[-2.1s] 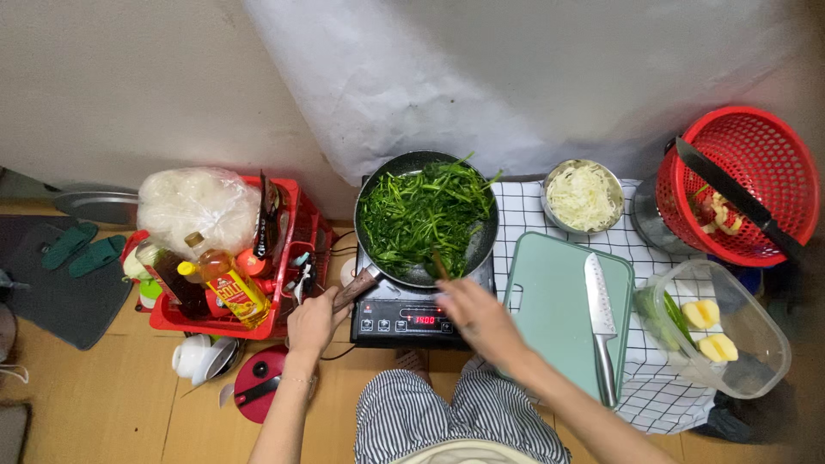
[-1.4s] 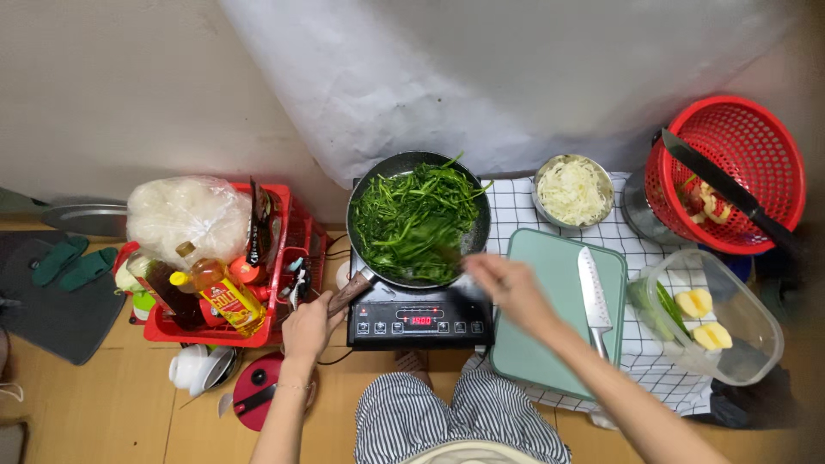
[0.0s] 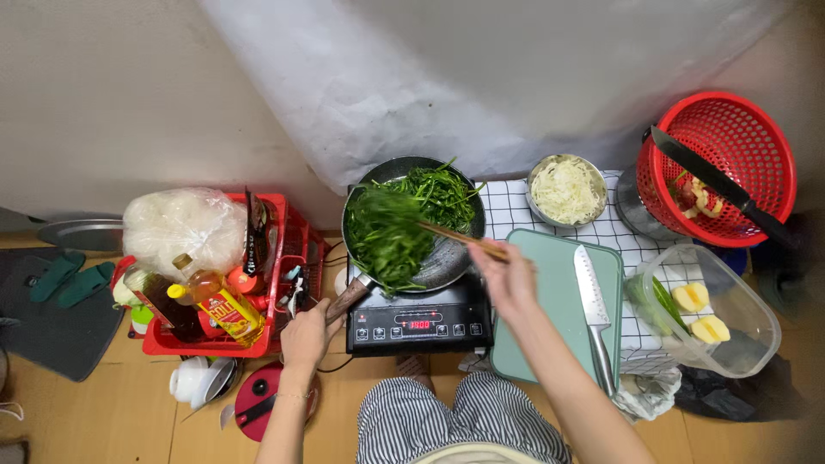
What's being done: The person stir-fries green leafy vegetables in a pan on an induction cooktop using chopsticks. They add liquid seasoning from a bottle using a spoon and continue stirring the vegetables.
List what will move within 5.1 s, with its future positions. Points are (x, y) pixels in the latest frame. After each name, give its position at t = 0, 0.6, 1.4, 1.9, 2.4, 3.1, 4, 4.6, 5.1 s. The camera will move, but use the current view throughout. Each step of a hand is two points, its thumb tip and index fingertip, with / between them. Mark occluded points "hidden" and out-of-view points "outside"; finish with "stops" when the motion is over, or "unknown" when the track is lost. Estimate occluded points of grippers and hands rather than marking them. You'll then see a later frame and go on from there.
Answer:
wooden chopsticks: (462, 238) (482, 237) (455, 243) (439, 267) (436, 269) (448, 249) (419, 213) (445, 207) (433, 218)
right hand: (503, 242)/(488, 242) (485, 239)/(479, 232) (460, 246)/(451, 244) (454, 284)/(444, 269) (446, 282)/(438, 270) (445, 253)/(440, 244) (424, 222)/(418, 217) (449, 211)/(453, 221) (438, 230)/(432, 222)

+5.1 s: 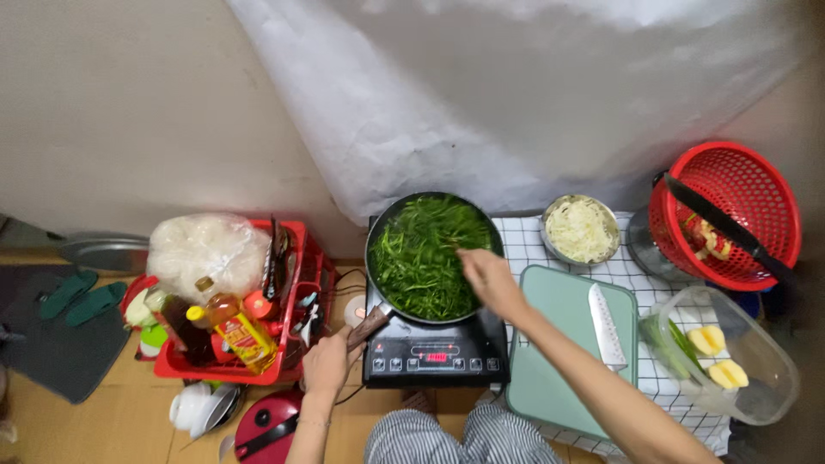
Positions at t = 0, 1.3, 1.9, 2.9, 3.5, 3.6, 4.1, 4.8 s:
wooden chopsticks: (460, 250) (513, 202) (469, 283) (440, 314) (459, 255) (438, 284) (455, 264) (475, 269)
right hand: (465, 262)/(458, 253) (507, 199)/(507, 205) (474, 297)/(465, 283) (448, 335)/(442, 319) (466, 267)/(467, 267) (451, 314)/(439, 298) (464, 285)/(455, 282) (479, 268)/(468, 263)

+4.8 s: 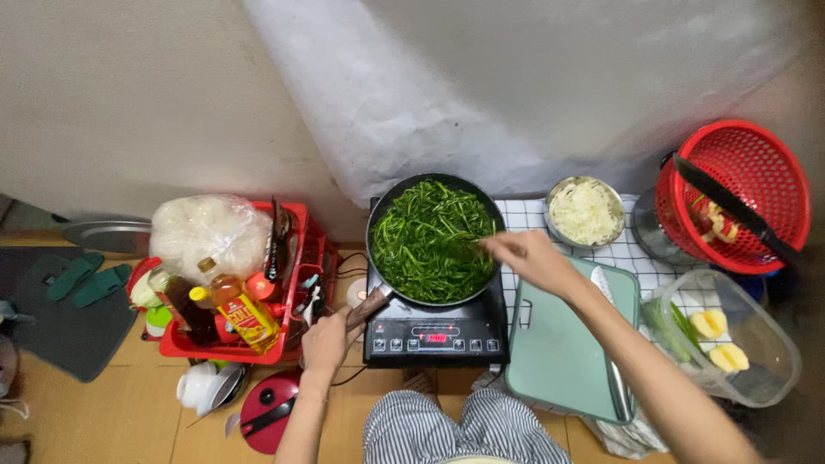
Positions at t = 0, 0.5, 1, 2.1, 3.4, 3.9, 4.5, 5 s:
wooden chopsticks: (482, 246) (454, 254) (443, 243) (453, 235) (438, 248) (471, 246) (487, 244) (479, 278)
right hand: (486, 245)/(475, 241) (467, 259)/(460, 255) (449, 255)/(442, 245) (466, 241)/(461, 232) (449, 247)/(448, 248) (481, 256)/(478, 248) (497, 259)/(493, 247) (484, 290)/(477, 278)

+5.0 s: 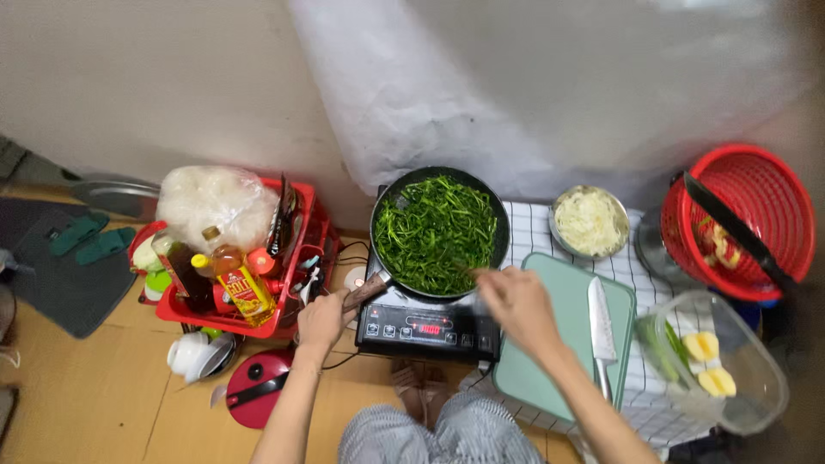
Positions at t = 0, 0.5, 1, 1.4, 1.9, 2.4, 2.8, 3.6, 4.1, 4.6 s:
wooden chopsticks: (478, 273) (447, 260) (447, 242) (462, 263) (459, 261) (503, 253) (497, 294) (498, 280) (534, 274) (534, 274)
green leafy vegetables: (437, 235) (444, 235) (443, 231) (437, 227) (433, 226) (434, 229) (435, 230) (455, 219) stops
left hand: (354, 312)/(350, 294) (363, 312)/(357, 299) (363, 312)/(357, 297) (359, 307)/(350, 291) (361, 308)/(351, 294) (359, 310)/(350, 290) (358, 307)/(349, 292) (359, 309)/(348, 290) (299, 319)/(302, 315) (268, 352)/(270, 345)
right hand: (482, 286)/(476, 274) (447, 259)/(444, 252) (461, 245)/(449, 237) (463, 263)/(451, 253) (461, 261)/(450, 254) (498, 270)/(496, 256) (491, 319)/(491, 300) (492, 325)/(494, 299) (439, 333)/(435, 318) (328, 277)/(331, 275)

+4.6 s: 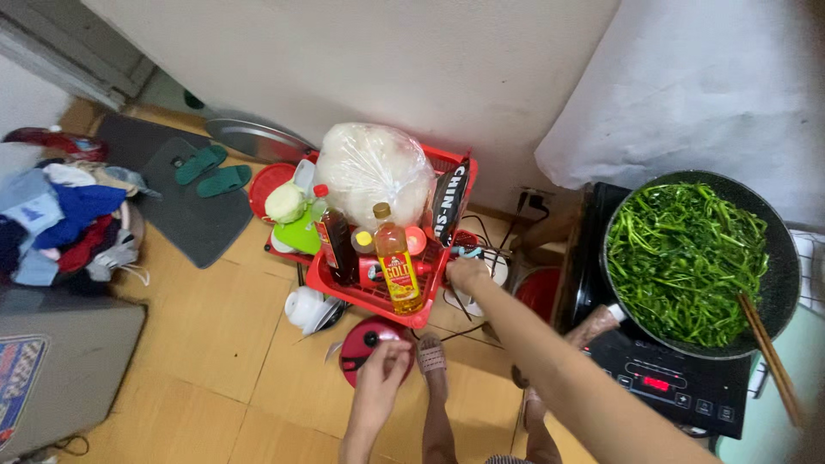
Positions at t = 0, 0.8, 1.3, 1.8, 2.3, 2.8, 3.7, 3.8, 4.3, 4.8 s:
metal spoon: (462, 253) (436, 271) (402, 264) (501, 304) (508, 232) (596, 232) (748, 311) (764, 319) hidden hidden
dark sauce bottle: (335, 241) (335, 241) (335, 241) (327, 229) (286, 211) (386, 245) (520, 336) (526, 331) (601, 372) (612, 384)
small red bottle cap: (321, 191) (321, 191) (321, 191) (317, 185) (273, 190) (404, 216) (591, 264) (606, 261) (701, 293) (719, 323)
left hand: (404, 355)/(404, 346) (429, 288)/(423, 274) (423, 291)/(417, 252) (339, 218)/(312, 209) (308, 208)/(283, 192) (419, 264)/(378, 204) (577, 350)/(536, 282) (576, 349)/(533, 280) (660, 402)/(648, 319) (672, 422)/(663, 350)
right hand: (452, 279)/(454, 278) (446, 258)/(443, 266) (451, 255)/(438, 256) (561, 292)/(545, 298) (566, 203)/(555, 204) (399, 214)/(471, 209) (566, 261)/(615, 275) (584, 260)/(623, 276) (684, 289)/(703, 300) (708, 313)/(724, 343)

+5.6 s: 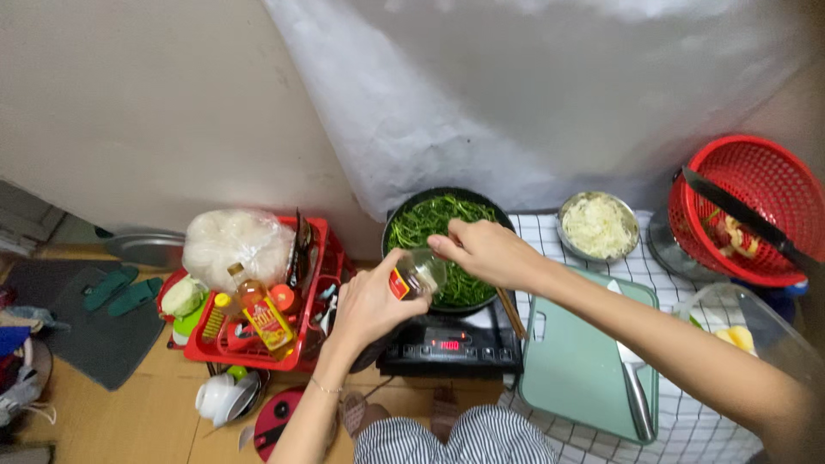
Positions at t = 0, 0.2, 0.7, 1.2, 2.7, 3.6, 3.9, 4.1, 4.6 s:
metal spoon: hidden hidden hidden (548, 309) (514, 349) (472, 342) (531, 292) (527, 265) (496, 267)
dark sauce bottle: (404, 296) (404, 296) (409, 314) (417, 312) (389, 323) (376, 326) (398, 290) (407, 290) (398, 290)
small red bottle cap: (451, 241) (449, 244) (452, 270) (465, 278) (453, 294) (442, 319) stops
left hand: (428, 303)/(409, 258) (429, 307)/(419, 263) (425, 327)/(437, 291) (438, 327)/(434, 288) (410, 337)/(394, 290) (398, 342)/(380, 294) (416, 310)/(406, 262) (424, 307)/(414, 259) (412, 312)/(408, 265)
right hand: (433, 241)/(460, 255) (437, 246)/(458, 248) (455, 284)/(459, 263) (458, 264)/(482, 284) (452, 309)/(452, 294) (486, 302)/(473, 305) (582, 236)/(546, 261) (584, 241)/(555, 262) (542, 241)/(519, 261)

